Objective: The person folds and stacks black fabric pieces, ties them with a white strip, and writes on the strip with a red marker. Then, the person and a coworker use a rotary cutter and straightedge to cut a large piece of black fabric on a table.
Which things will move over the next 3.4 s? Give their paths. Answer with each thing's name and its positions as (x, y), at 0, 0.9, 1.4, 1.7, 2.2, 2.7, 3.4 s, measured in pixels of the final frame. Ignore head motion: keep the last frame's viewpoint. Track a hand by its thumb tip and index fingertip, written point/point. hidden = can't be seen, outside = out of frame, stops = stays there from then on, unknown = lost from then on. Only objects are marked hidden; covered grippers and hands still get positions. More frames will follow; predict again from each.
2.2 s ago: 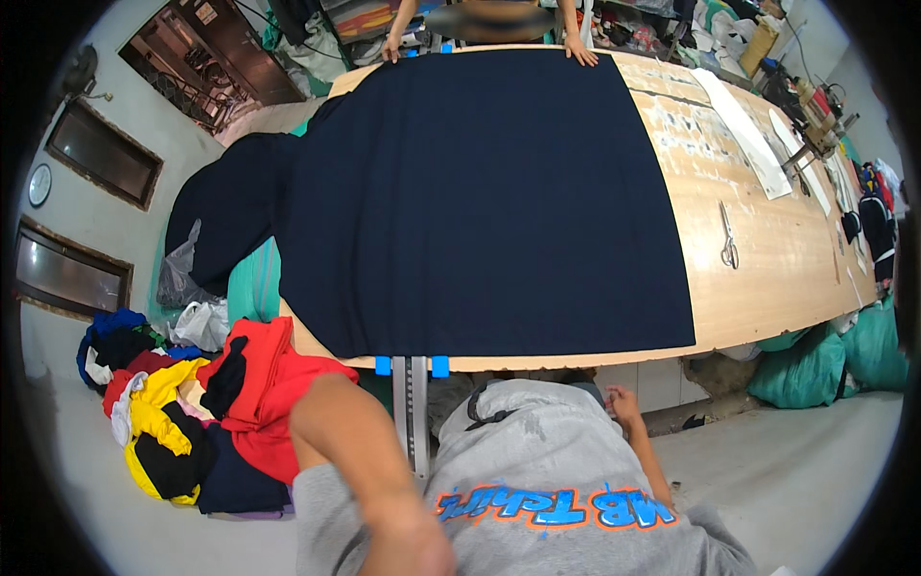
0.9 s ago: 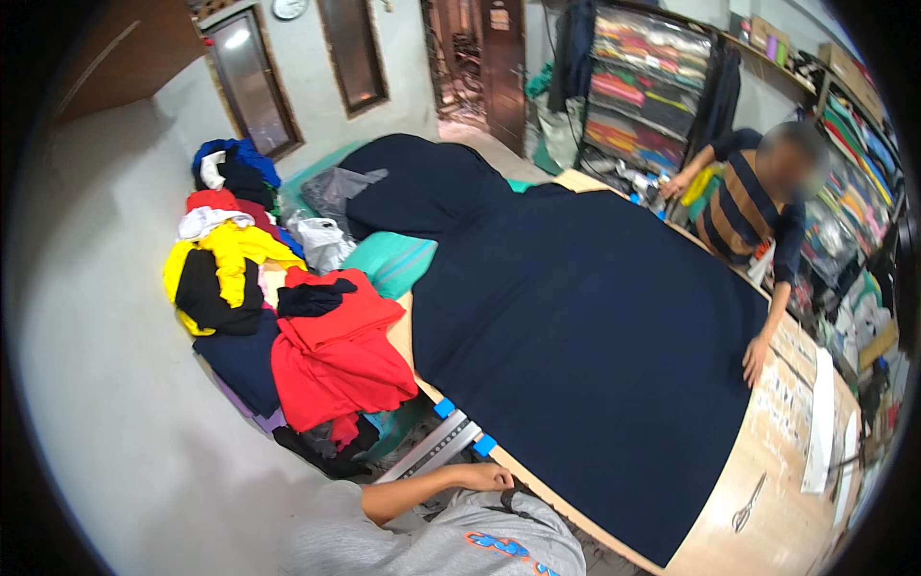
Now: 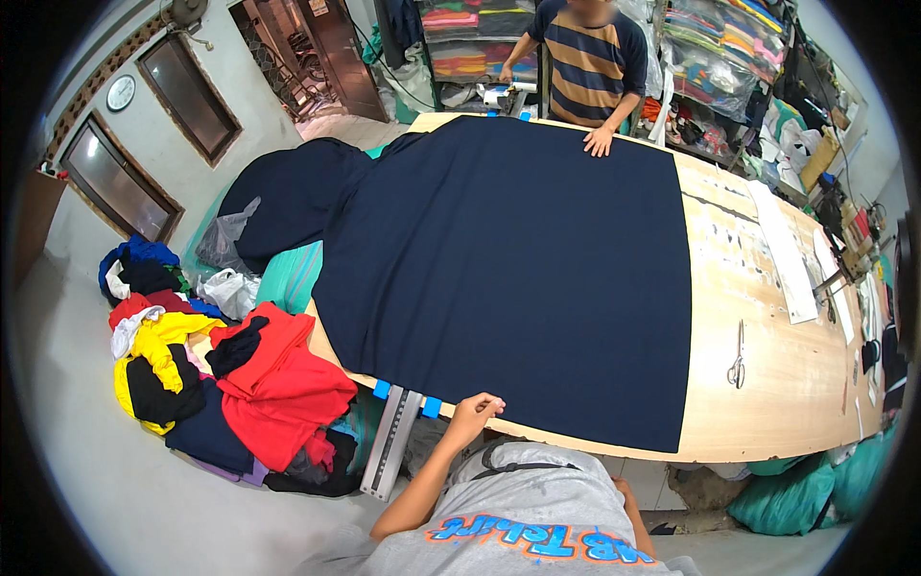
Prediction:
rotary cutter with blue handle: (501, 98) (501, 98) (389, 404) (399, 370) (457, 168) hidden hidden
long metal straightedge rail: (391, 439) (391, 439) (391, 439) (391, 439) (391, 439) (447, 282) (447, 272)
left hand: (501, 400)/(504, 401) (418, 335)/(413, 329) (367, 451)/(377, 450) (397, 428)/(387, 415) (528, 291)/(539, 278) (373, 442)/(376, 443) (353, 444)/(358, 466)
right hand: (601, 480)/(599, 482) (441, 535)/(394, 517) (531, 543)/(490, 516) (558, 424)/(551, 411) (573, 529)/(578, 527) (575, 428)/(572, 416) (429, 379)/(426, 366)

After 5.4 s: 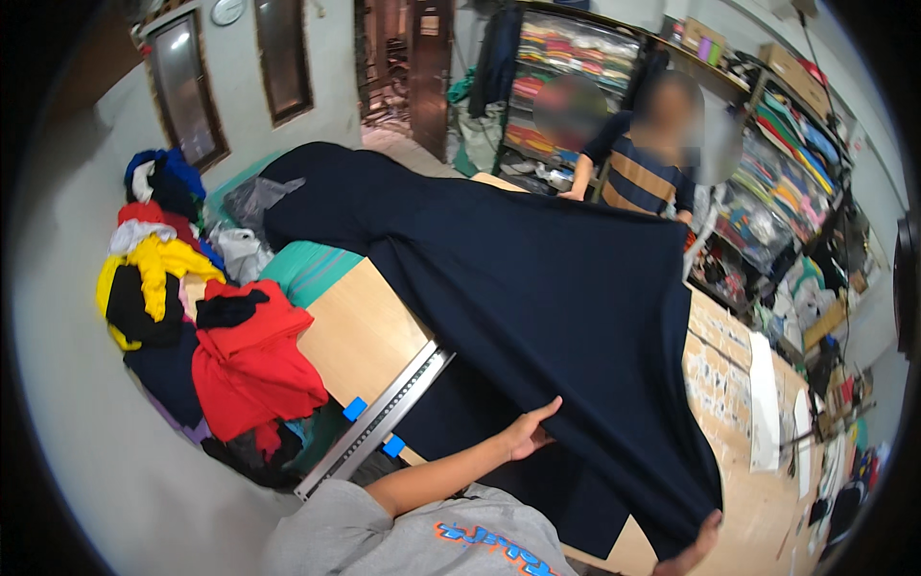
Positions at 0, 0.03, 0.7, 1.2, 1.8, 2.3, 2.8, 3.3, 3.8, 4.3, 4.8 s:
large black fabric: (532, 288) (533, 284) (528, 333) (537, 350) (543, 374) (504, 371) (499, 366) (484, 368) (486, 370) (479, 367) (477, 364)
left hand: (557, 399)/(570, 408) (550, 388)/(563, 395) (371, 339)/(378, 345) (359, 360)/(361, 372) (330, 356)/(343, 358) (346, 380)/(347, 388) (348, 348)/(349, 356) (347, 372)/(349, 381) (349, 381)/(348, 393) (342, 380)/(343, 388) (346, 372)/(348, 381)
right hand: (712, 513)/(710, 494) (720, 517)/(719, 499) (637, 511)/(640, 509) (590, 536)/(597, 539) (649, 543)/(647, 543) (611, 546)/(608, 551) (614, 548)/(612, 555) stops

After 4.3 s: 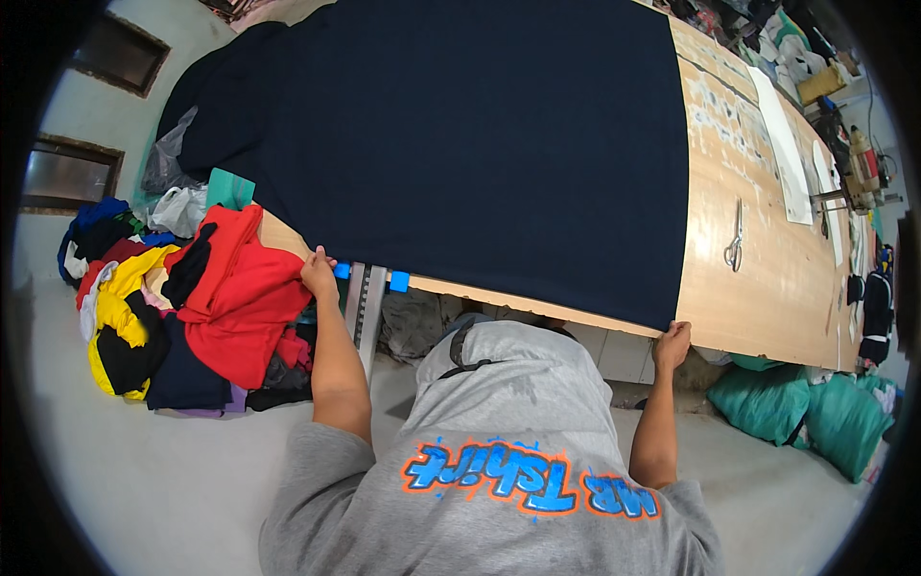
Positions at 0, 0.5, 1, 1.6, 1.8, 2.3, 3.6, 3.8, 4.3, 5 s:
large black fabric: (453, 151) (449, 149) (450, 149) (489, 114) stops
rotary cutter with blue handle: hidden hidden hidden hidden hidden outside outside outside (452, 236) (394, 45)
left hand: (320, 246)/(326, 253) (318, 236)/(325, 244) (323, 249)/(328, 255) (387, 239)/(360, 229) (377, 240)/(352, 229) (434, 246)/(417, 231) (368, 213)/(358, 215) (329, 205)/(328, 216) (288, 356)/(308, 344) (446, 43)/(441, 46)
right hand: (675, 321)/(678, 327) (676, 321)/(677, 327) (675, 320)/(677, 326) (610, 256)/(627, 238) (627, 262)/(644, 246) (651, 226)/(668, 209) (670, 166)/(678, 153) (674, 151)/(682, 145) (675, 143)/(679, 141) (639, 127)/(646, 110)

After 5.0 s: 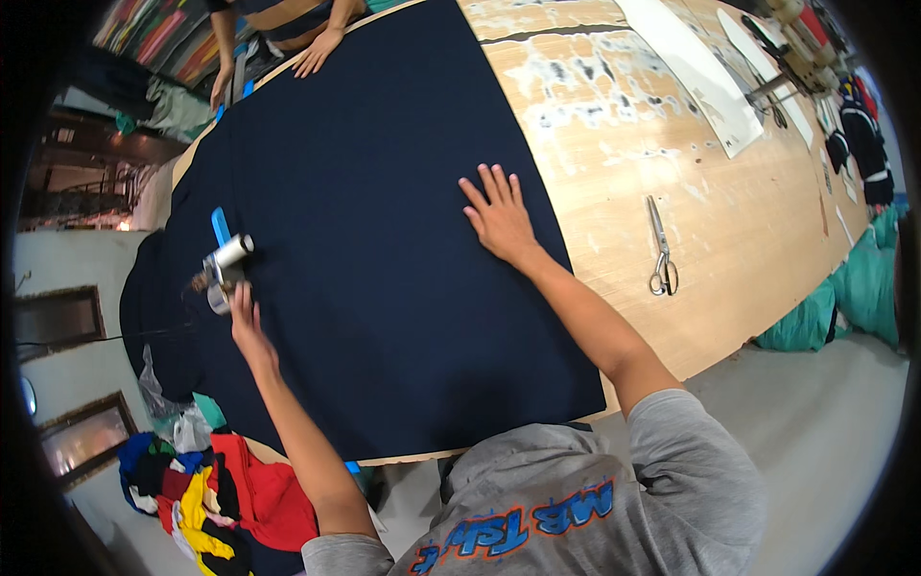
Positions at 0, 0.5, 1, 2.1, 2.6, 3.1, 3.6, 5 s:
large black fabric: (338, 252) (338, 252) (338, 252) (217, 329) (203, 303) (280, 256) (292, 236) (341, 244)
rotary cutter with blue handle: (223, 269) (213, 83) (213, 83) (213, 83) (213, 83) hidden hidden hidden
long metal straightedge rail: (341, 490) (341, 490) (271, 315) (335, 488) stops
left hand: (233, 301)/(239, 284) (400, 312)/(399, 294) (351, 498)/(348, 497) (307, 446)/(307, 448) (305, 409)/(309, 405) (438, 455)/(457, 438) (275, 400)/(284, 384) (289, 403)/(293, 400)
right hand: (470, 208)/(467, 179) (537, 221)/(547, 190) (466, 331)/(472, 304) (423, 412)/(410, 403) (469, 409)/(462, 403) (436, 414)/(467, 398) (538, 397)/(536, 382) (591, 363)/(591, 362)

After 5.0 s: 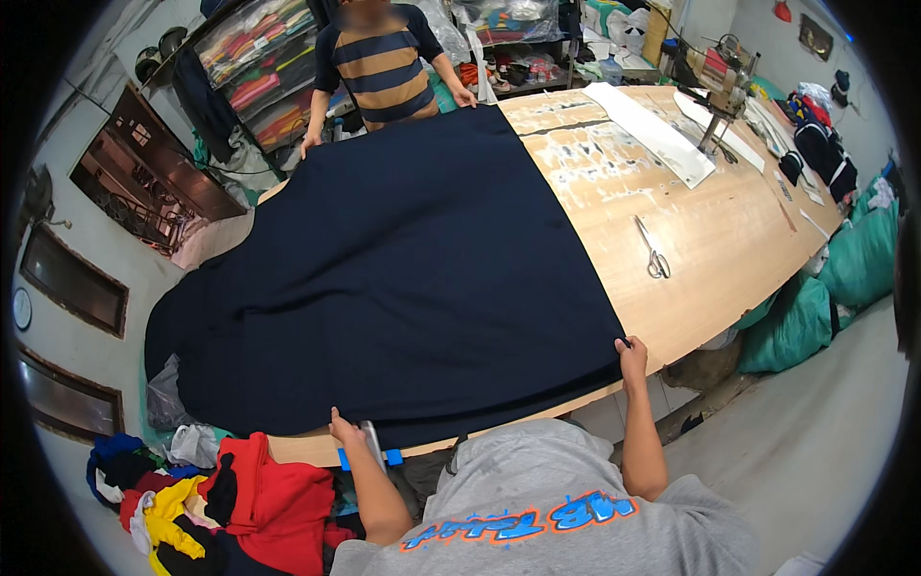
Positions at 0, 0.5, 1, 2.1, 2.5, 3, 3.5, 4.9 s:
large black fabric: (403, 281) (411, 279) (405, 297) (385, 346) (373, 356) (365, 359) (413, 305) (195, 379)
left hand: (332, 403)/(335, 406) (292, 430)/(297, 429) (331, 439)/(340, 447) (335, 447)/(346, 456) (334, 446)/(347, 449) (347, 446)/(350, 451) (345, 455)/(333, 460) (375, 410)/(365, 398)
right hand: (618, 340)/(618, 341) (631, 320)/(628, 322) (643, 346)/(643, 349) (637, 355)/(642, 360) (638, 353)/(643, 355) (638, 359)/(642, 348) (640, 363)/(640, 349) (644, 347)/(651, 330)

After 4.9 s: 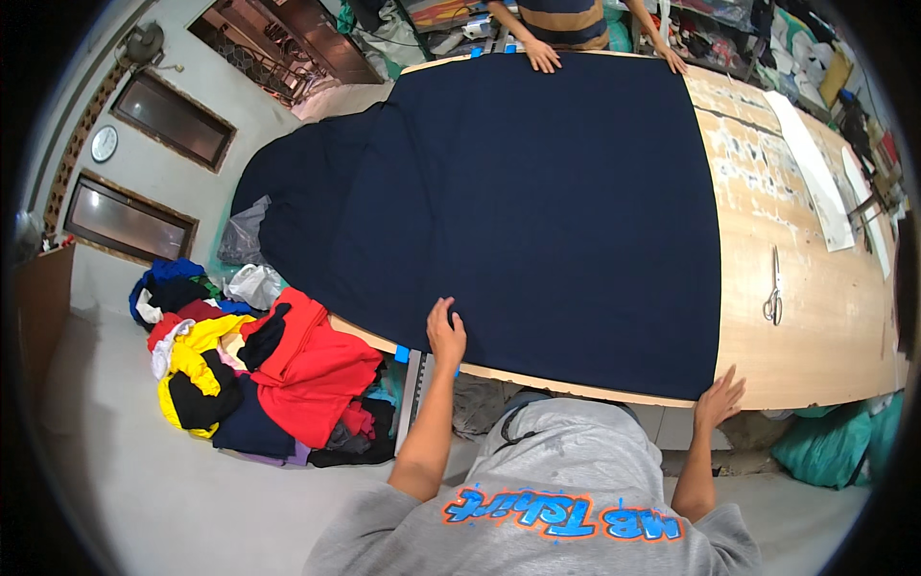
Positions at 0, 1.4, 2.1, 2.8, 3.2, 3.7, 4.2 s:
rotary cutter with blue handle: (482, 29) (482, 29) (482, 29) (400, 408) (379, 269) (278, 109) (278, 109)
long metal straightedge rail: (414, 392) (414, 392) (414, 392) (414, 392) (414, 392) (414, 392) (449, 235)
left hand: (455, 314)/(450, 299) (517, 328)/(514, 303) (416, 295)/(404, 290) (373, 433)/(395, 435) (397, 296)/(410, 292) (506, 269)/(514, 256) (404, 417)/(409, 418)
right hand: (722, 380)/(736, 366) (590, 303)/(600, 281) (675, 454)/(685, 456) (620, 425)/(622, 420) (613, 415)/(612, 411) (663, 421)/(667, 419) (524, 313)/(529, 290)

